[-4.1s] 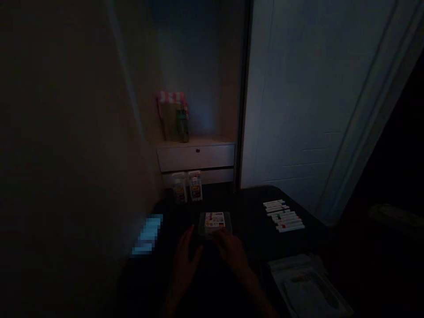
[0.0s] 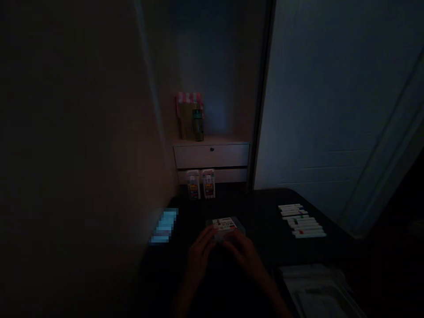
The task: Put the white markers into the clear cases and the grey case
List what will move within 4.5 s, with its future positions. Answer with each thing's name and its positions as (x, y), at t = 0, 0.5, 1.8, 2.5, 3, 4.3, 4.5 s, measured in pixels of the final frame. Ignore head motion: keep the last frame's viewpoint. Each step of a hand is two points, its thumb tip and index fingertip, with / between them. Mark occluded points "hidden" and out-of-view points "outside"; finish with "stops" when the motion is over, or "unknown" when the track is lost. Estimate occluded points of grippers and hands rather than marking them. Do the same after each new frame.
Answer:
clear plastic case with label: (225, 229) (224, 228) (223, 227) (219, 228) (216, 229) stops
left hand: (211, 242)/(218, 230) (211, 242)/(218, 229) (212, 239)/(215, 228) (203, 234)/(206, 225) (200, 234)/(203, 226) (202, 234)/(206, 229) (202, 234)/(206, 229)
right hand: (225, 242)/(224, 240) (226, 242)/(224, 239) (235, 240)/(229, 228) (233, 233)/(230, 222) (231, 235)/(227, 224) (227, 244)/(223, 230) (226, 244)/(222, 231)

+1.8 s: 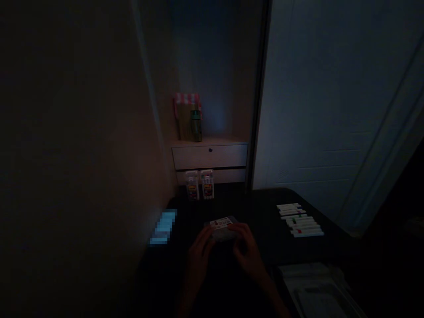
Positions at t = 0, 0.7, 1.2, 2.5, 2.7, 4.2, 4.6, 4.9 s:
clear plastic case with label: (222, 228) (218, 229) (215, 230) (214, 229) (214, 229) (222, 228) (232, 229) (236, 228)
left hand: (211, 240)/(214, 229) (202, 236)/(205, 226) (199, 235)/(202, 227) (201, 235)/(205, 230) (201, 235)/(205, 230) (208, 240)/(206, 227) (217, 248)/(217, 235) (218, 245)/(219, 239)
right hand: (234, 241)/(228, 229) (232, 233)/(229, 223) (230, 236)/(226, 225) (226, 245)/(221, 230) (225, 244)/(221, 232) (237, 214)/(233, 210) (245, 203)/(244, 202) (254, 201)/(254, 204)

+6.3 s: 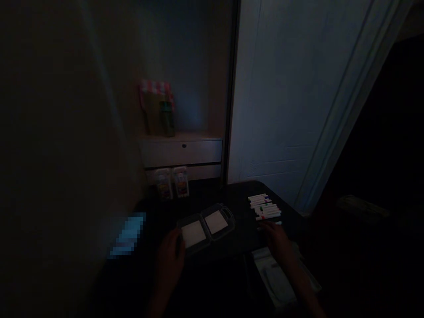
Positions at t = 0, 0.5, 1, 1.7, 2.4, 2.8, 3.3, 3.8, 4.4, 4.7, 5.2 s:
white marker: (270, 225) (256, 225) (207, 227) (181, 231) (181, 234) stops
white marker with red band: (268, 216) (268, 216) (268, 216) (268, 216) (268, 216) (268, 216) (268, 216) (268, 216) (269, 219) (276, 231) (242, 231)
right hand: (267, 230)/(257, 224) (253, 222)/(246, 216) (206, 214)/(206, 205) (178, 220)/(180, 212) (184, 225)/(179, 215) (184, 228)/(177, 222) (185, 239)/(177, 230) (214, 221)/(210, 215) (260, 224)/(253, 219) (256, 225)/(250, 222) (233, 207)/(231, 203)

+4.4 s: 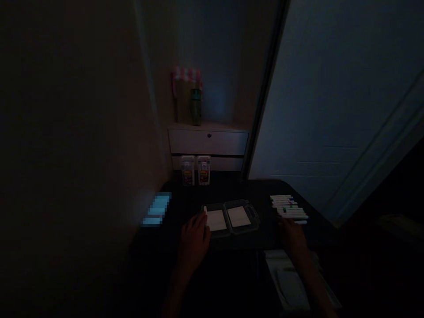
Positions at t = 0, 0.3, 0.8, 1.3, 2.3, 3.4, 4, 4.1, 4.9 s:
white marker with red band: (294, 222) (301, 236) (265, 228) (217, 217) (211, 214) (211, 214) (207, 214) (207, 214) (209, 219)
left hand: (206, 227)/(210, 216) (203, 227)/(207, 216) (202, 228)/(206, 217) (193, 220)/(197, 215) (203, 222)/(206, 220) (207, 225)/(208, 224) (206, 226)/(205, 231) (207, 226)/(205, 231) (206, 227)/(208, 223)
right hand: (282, 225)/(274, 218) (278, 225)/(271, 221) (260, 202)/(256, 197) (216, 192)/(215, 190) (211, 191)/(211, 190) (209, 194)/(209, 193) (204, 201)/(203, 196) (204, 203)/(204, 197) (207, 208)/(206, 202)

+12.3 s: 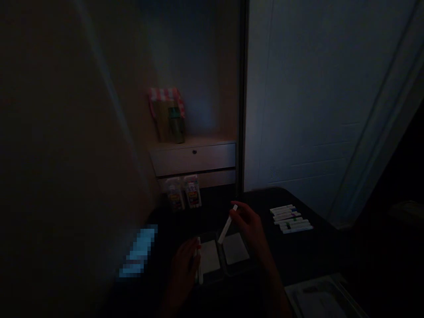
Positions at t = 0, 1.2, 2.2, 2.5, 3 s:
white marker: (228, 224) (200, 260) stops
white marker: (298, 230) (298, 230) (296, 232) (298, 233) (309, 245)
right hand: (231, 211)/(231, 204) (200, 241)/(198, 237) (286, 233)/(281, 224) (287, 237)/(282, 229) (291, 244)/(284, 242)

